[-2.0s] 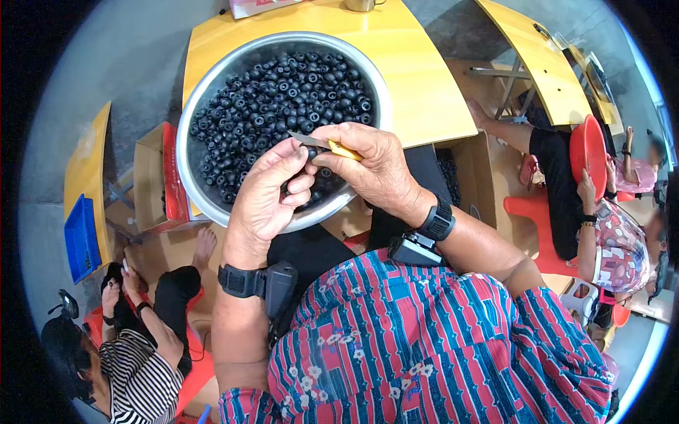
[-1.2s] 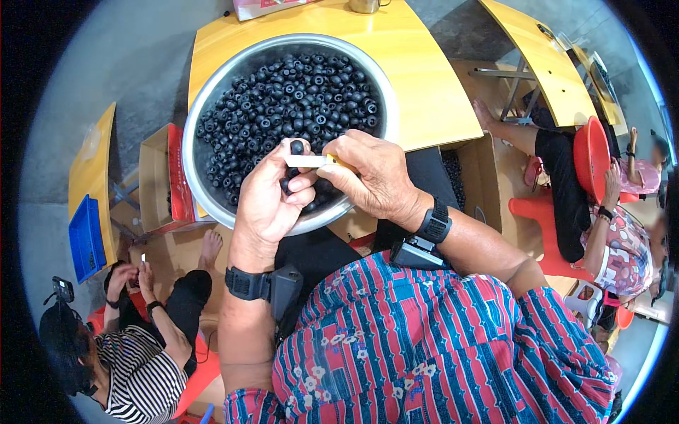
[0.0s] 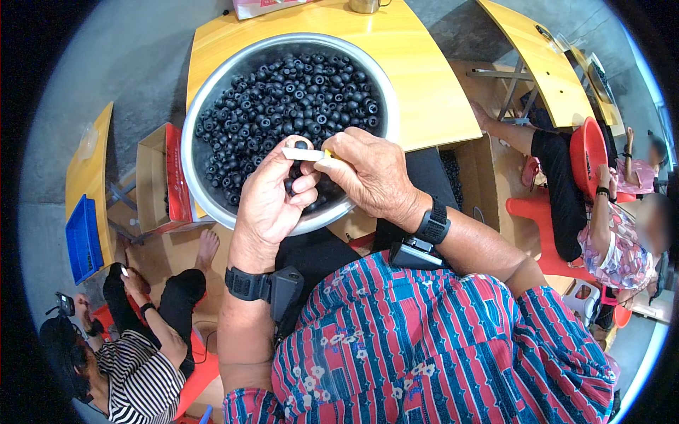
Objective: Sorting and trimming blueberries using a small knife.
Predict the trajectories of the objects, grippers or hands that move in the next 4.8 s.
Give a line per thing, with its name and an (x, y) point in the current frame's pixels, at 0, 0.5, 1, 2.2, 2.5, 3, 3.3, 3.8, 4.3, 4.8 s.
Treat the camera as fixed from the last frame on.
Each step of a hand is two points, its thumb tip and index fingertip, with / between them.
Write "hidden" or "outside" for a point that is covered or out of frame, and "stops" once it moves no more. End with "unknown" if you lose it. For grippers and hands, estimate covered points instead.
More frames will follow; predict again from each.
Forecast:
small yellow-handled knife: (323, 156) (321, 149) (329, 131) (327, 158) (366, 128) (374, 118) (372, 121) (365, 130) (332, 141) (321, 140)
handful of dark blueberries: (291, 182) (288, 178) (290, 179) (293, 179) (276, 172) (268, 178) hidden hidden hidden (299, 173)
dark blueberry: (300, 146) (297, 142) (297, 143) (301, 141) (279, 141) hidden hidden hidden hidden hidden
dark blueberry: hidden hidden hidden hidden hidden hidden hidden (305, 164) (306, 152) (307, 147)
left hand: (287, 143)/(302, 149) (284, 142)/(299, 144) (282, 140)/(299, 148) (288, 138)/(303, 141) (264, 137)/(284, 139) (263, 144)/(277, 141) (315, 167)/(320, 152) (315, 166)/(314, 154) (294, 153)/(297, 143) (292, 147)/(307, 145)
right hand: (316, 168)/(333, 158) (318, 158)/(335, 155) (331, 141)/(339, 140) (319, 175)/(312, 135) (341, 146)/(341, 108) (354, 135)/(348, 109) (356, 135)/(346, 111) (347, 142)/(337, 119) (320, 160)/(312, 136) (310, 160)/(300, 139)

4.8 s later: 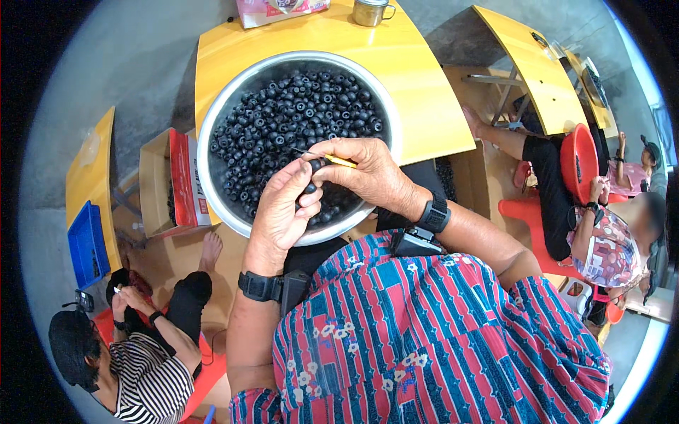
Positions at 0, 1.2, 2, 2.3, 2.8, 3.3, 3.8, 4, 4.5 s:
small yellow-handled knife: (329, 158) (327, 171) (333, 145) (347, 150) (337, 163) (325, 189) (332, 174) (328, 173) (328, 170)
dark blueberry: (316, 164) (308, 164) (312, 169) (304, 161) stops
left hand: (303, 165)/(316, 162) (295, 165)/(310, 162) (303, 169)/(316, 166) (294, 161)/(308, 160) (298, 159)/(314, 161) (288, 158)/(303, 158) (290, 161)/(303, 159) stops
right hand: (319, 176)/(310, 157) (323, 182)/(333, 174) (334, 152)/(342, 156) (335, 164)/(329, 148) (327, 178)/(314, 153) (323, 191)/(308, 169) (328, 184)/(322, 165) stops

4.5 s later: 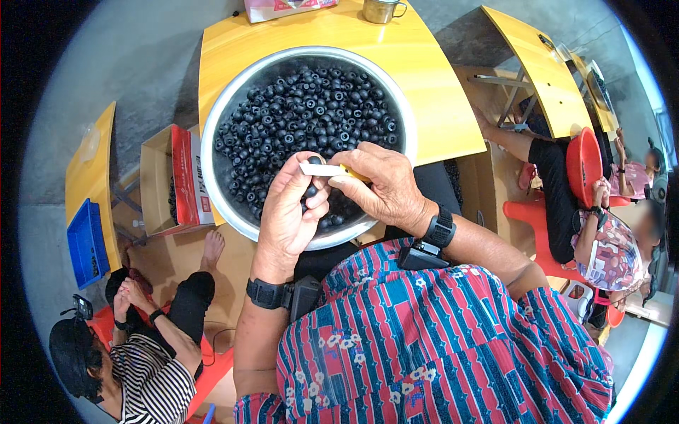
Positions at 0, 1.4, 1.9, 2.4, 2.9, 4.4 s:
small yellow-handled knife: (338, 171) (375, 150) (395, 128) (384, 134) (365, 148) (338, 169)
left hand: (301, 165)/(315, 160) (287, 156)/(307, 155) (301, 161)/(310, 156) (325, 170)/(322, 154) (311, 156)/(319, 155) (304, 162)/(313, 155)
right hand: (337, 183)/(337, 167) (355, 174)/(340, 151) (375, 141)/(368, 124) (367, 144)/(359, 127) (348, 160)/(343, 141) (334, 178)/(344, 169)

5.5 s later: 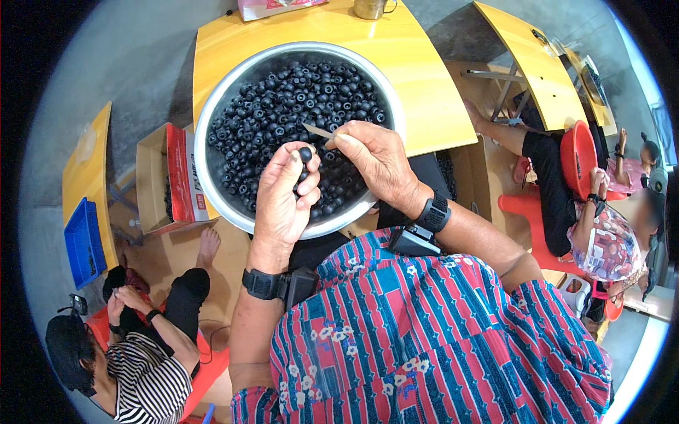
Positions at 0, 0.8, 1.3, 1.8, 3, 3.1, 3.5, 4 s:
small yellow-handled knife: (331, 136) (324, 176) (331, 163) (330, 162) (356, 116) (356, 116) (350, 121) (346, 123)
handful of dark blueberries: (300, 180) (300, 191) (299, 184) (301, 182) (282, 173) (283, 173) hidden hidden
left hand: (294, 153)/(306, 148) (288, 151)/(303, 148) (295, 154)/(303, 147) (296, 156)/(304, 149) (278, 142)/(284, 151) (284, 142)/(286, 153) (303, 157)/(298, 144) (298, 145)/(296, 129)
right hand: (334, 145)/(336, 144) (320, 187)/(306, 149) (327, 175)/(334, 162) (326, 173)/(335, 158) (359, 131)/(350, 136) (362, 129)/(351, 136) (357, 132)/(347, 136) (352, 135)/(345, 137)

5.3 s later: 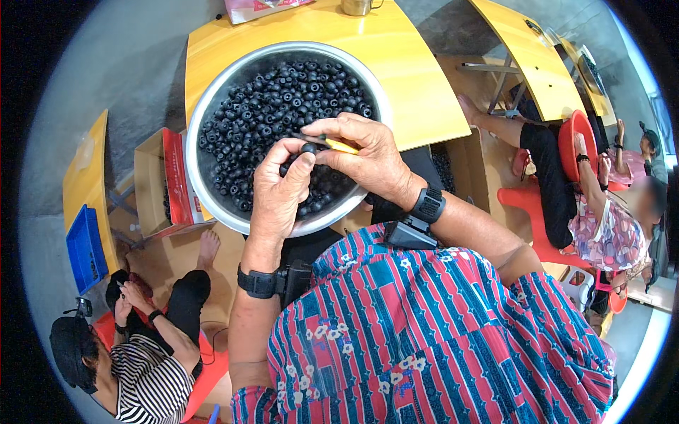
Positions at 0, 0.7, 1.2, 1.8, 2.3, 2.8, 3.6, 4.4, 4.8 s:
small yellow-handled knife: (326, 142) (321, 140) (313, 159) (314, 160) (319, 143) (312, 159) (307, 166) (316, 167) (509, 121)
handful of dark blueberries: hidden (289, 182) (288, 183) (286, 185) (286, 185) (285, 184) (283, 185) (286, 182) (381, 159)
dark blueberry: (309, 149) (294, 150) (292, 151) (290, 153) (287, 154) (286, 151) (286, 148) (290, 134) (400, 140)
left hand: (308, 155)/(308, 150) (284, 151)/(297, 148) unknown
right hand: (318, 155)/(312, 135) (320, 159)/(320, 144) (310, 171)/(313, 160) (310, 170)/(316, 162) (317, 154)/(323, 149) (309, 170)/(315, 159) (306, 180)/(290, 143) (323, 174)/(307, 139) (492, 113)/(500, 96)

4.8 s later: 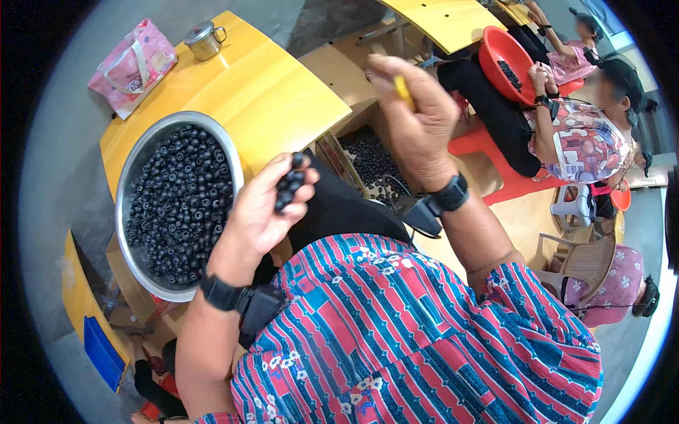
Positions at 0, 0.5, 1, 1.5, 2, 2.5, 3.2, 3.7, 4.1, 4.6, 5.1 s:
small yellow-handled knife: (401, 87) (421, 79) (252, 135) (225, 160) (227, 164) (229, 175) (216, 177) (217, 187) (218, 198) (220, 198) (220, 188)
dark blueberry: hidden hidden hidden hidden (218, 181) (220, 192) (206, 196) (197, 193) (193, 202) stops
left hand: (286, 155)/(302, 160) (306, 112)/(333, 117) (225, 218)/(223, 210) (225, 191)/(223, 174) (218, 190)/(214, 180) (220, 197)/(221, 188) (204, 201)/(210, 188) (193, 197)/(199, 186) (183, 204)/(199, 195) (183, 205)/(200, 197) (189, 202)/(199, 193)
right hand: (379, 88)/(379, 65) (400, 74)/(401, 54) (249, 153)/(241, 136) (225, 175)/(219, 166) (230, 180)/(221, 170) (232, 193)/(221, 180) (220, 194)/(212, 181) (218, 198)/(223, 188) (219, 211)/(226, 200) (220, 209)/(226, 196) (219, 200)/(226, 187)

